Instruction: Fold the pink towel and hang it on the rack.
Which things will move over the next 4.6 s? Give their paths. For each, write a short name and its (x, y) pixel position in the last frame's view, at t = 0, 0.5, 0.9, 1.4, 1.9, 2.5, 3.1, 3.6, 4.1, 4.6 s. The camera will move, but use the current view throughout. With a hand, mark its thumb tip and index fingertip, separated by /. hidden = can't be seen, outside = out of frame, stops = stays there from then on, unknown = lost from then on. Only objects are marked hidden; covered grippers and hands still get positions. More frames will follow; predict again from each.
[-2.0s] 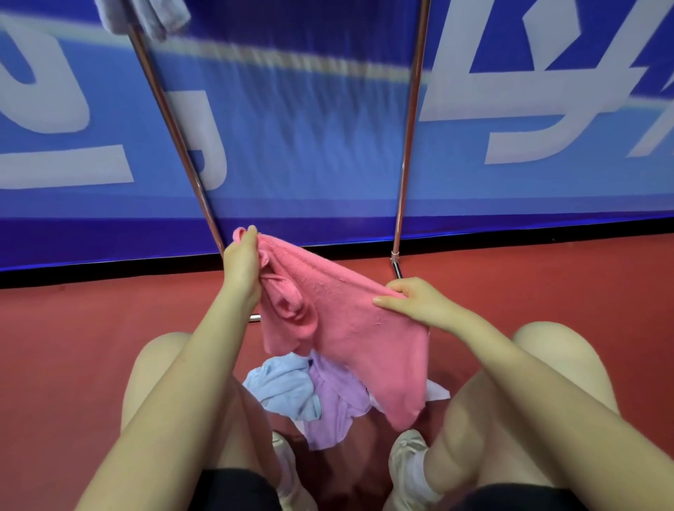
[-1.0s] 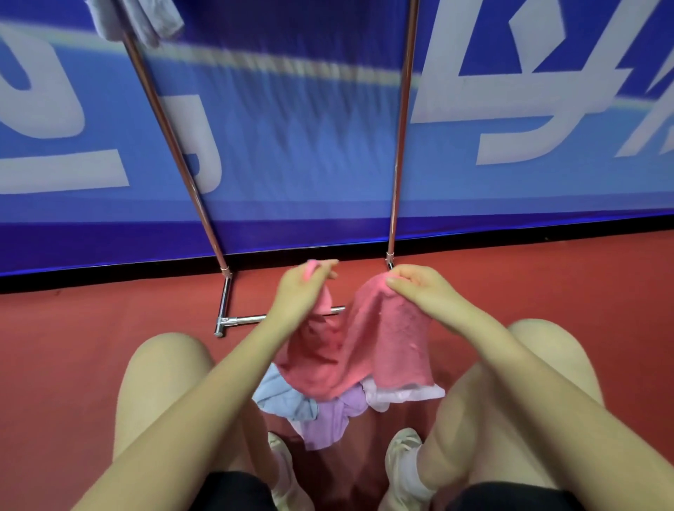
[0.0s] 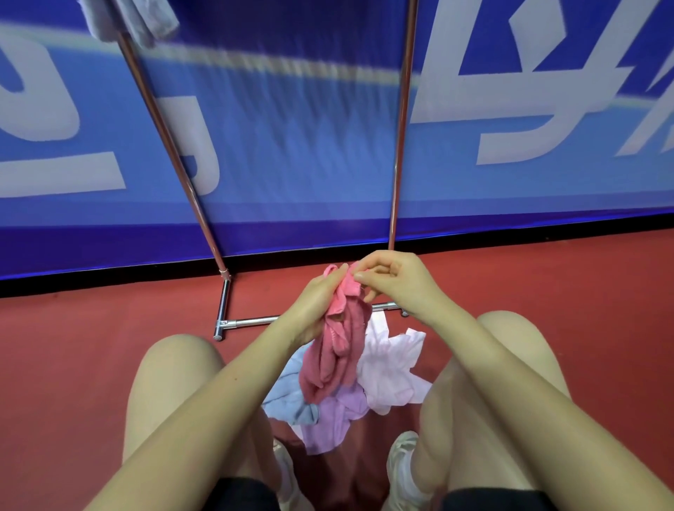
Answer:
pink towel: (338, 335) (347, 349) (337, 337) (349, 332) (333, 315) (380, 333) (347, 331) (354, 343) (345, 328) (353, 331)
left hand: (347, 267)/(362, 278) (345, 265)/(358, 277) (322, 250)/(342, 271) (300, 239)/(322, 252) (303, 240)/(316, 243) (354, 283)/(358, 289) (322, 256)/(342, 265) (317, 261)/(323, 272) (336, 262)/(338, 265) (337, 253)/(349, 262)
right hand: (357, 277)/(353, 272) (358, 271)/(355, 271) (350, 268)/(360, 280) (337, 279)/(340, 288) (342, 268)/(336, 277) (362, 262)/(353, 270) (357, 260)/(350, 268) (359, 264)/(352, 252) (339, 266)/(334, 257) (342, 260)/(342, 254)

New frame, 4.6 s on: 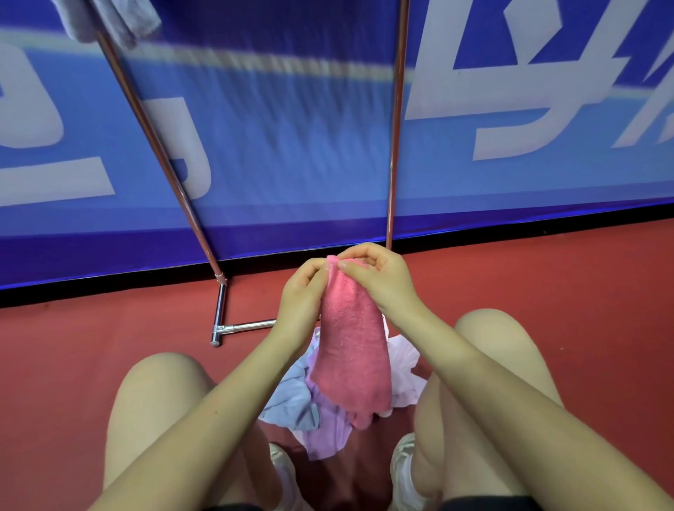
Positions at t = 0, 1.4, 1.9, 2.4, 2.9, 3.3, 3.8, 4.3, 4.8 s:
pink towel: (352, 339) (279, 328) (289, 306) (322, 295) (329, 303) (347, 308) (361, 328) (340, 305) (330, 310)
left hand: (333, 258)/(346, 267) (213, 216)/(217, 226) (185, 227)/(193, 232) (208, 229)/(216, 239) (207, 240)/(223, 249) (253, 262)/(260, 264) (277, 263)/(283, 268) (305, 251)/(318, 258) (306, 245)/(326, 252)
right hand: (339, 265)/(339, 259) (328, 363)/(336, 358) (372, 287)/(392, 281) (417, 270)/(418, 261) (420, 261)/(425, 265) (445, 248)/(446, 246) (442, 271)/(428, 263) (356, 269)/(346, 254) (331, 255)/(325, 254)

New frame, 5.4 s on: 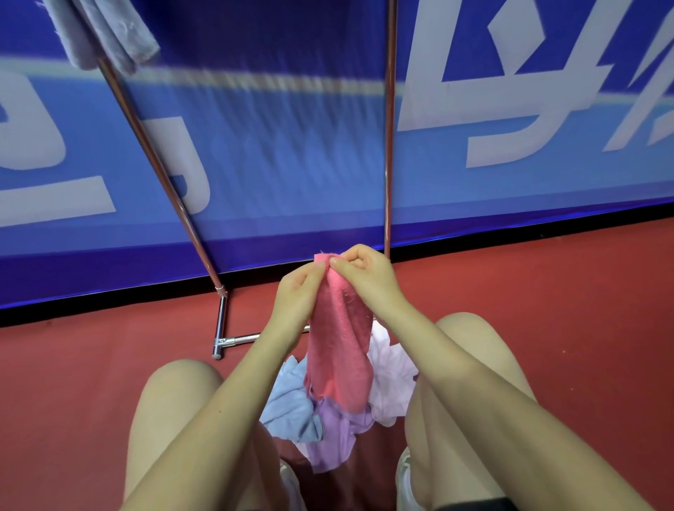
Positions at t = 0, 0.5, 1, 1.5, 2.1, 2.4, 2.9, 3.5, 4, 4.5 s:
pink towel: (340, 333) (319, 318) (315, 324) (318, 338) (336, 296) (351, 328) (334, 307) (334, 320) (337, 315) (350, 318)
left hand: (323, 257)/(341, 268) (301, 255)/(320, 260) (274, 252)/(288, 271) (308, 273)/(303, 288) (283, 251)/(293, 250) (292, 256)/(304, 266) (315, 261)/(333, 269) (309, 248)/(329, 254) (307, 247)/(331, 252) (331, 257)/(345, 252)
right hand: (330, 260)/(337, 267) (327, 305)/(329, 311) (335, 290)/(352, 295) (354, 294)/(361, 290) (374, 255)/(378, 248) (377, 257)/(384, 262) (345, 258)/(350, 253) (329, 252)/(330, 235) (334, 254)/(332, 252) (352, 241)/(352, 240)

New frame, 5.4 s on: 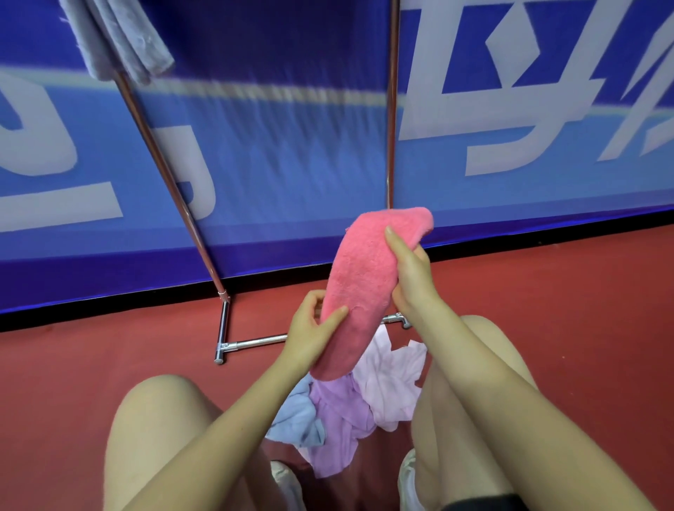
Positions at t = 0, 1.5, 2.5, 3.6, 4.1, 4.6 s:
pink towel: (363, 284) (341, 241) (301, 102) (211, 18) (230, 14) (208, 2)
left hand: (347, 309)/(338, 299) (306, 159)/(331, 173) (194, 83)/(200, 116) outside outside/(162, 2) outside
right hand: (383, 232)/(379, 230) (307, 154)/(304, 146) outside outside outside outside

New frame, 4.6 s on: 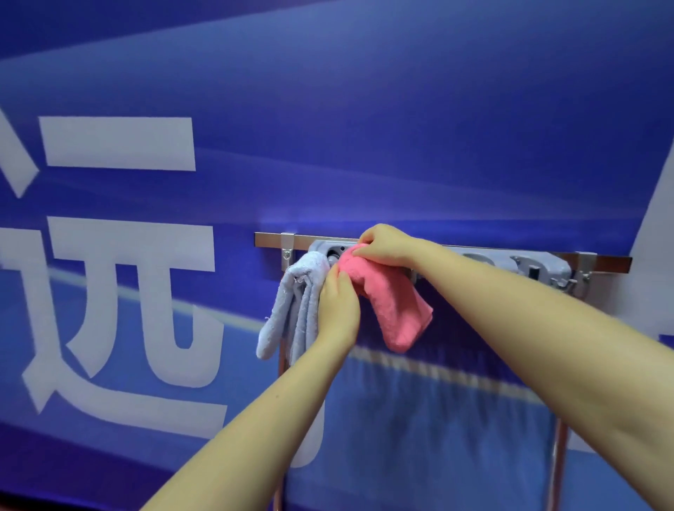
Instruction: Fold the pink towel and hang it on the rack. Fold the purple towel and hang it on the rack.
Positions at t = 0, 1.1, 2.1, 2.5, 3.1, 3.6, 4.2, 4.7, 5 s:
pink towel: (385, 295) (373, 316) (384, 386) stops
left hand: (347, 265)/(360, 261) (338, 300)/(374, 317) outside outside outside outside outside outside outside
right hand: (355, 250)/(360, 258) (416, 283)/(401, 301) outside outside outside outside outside outside outside

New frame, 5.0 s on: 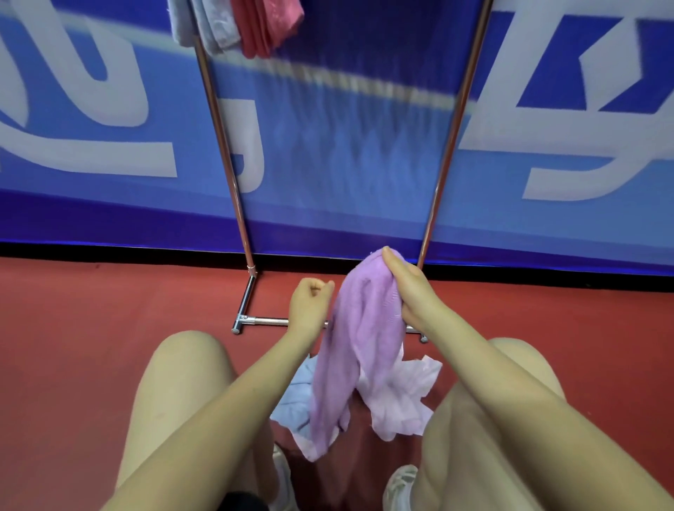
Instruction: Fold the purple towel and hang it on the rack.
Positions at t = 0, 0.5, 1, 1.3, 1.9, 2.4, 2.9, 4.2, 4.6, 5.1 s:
purple towel: (356, 337) (369, 295) (364, 308) (342, 320) (321, 317) (316, 331) (370, 337) (339, 327) (369, 361) (327, 345)
left hand: (330, 283)/(328, 293) (343, 285)/(353, 294) (325, 265)/(331, 268) (353, 262)/(356, 274) (314, 252)/(317, 261) (229, 241)/(237, 241) (312, 263)/(319, 272) (289, 270)/(295, 272) (331, 269)/(341, 271) (332, 287)/(323, 300)
right hand: (380, 249)/(367, 259) (387, 241)/(375, 248) (378, 272)/(379, 286) (367, 279)/(359, 275) (330, 268)/(338, 281) (370, 325)/(391, 326) (404, 296)/(402, 303) (415, 273)/(414, 290) (357, 296)/(353, 291) (357, 272)/(371, 287)

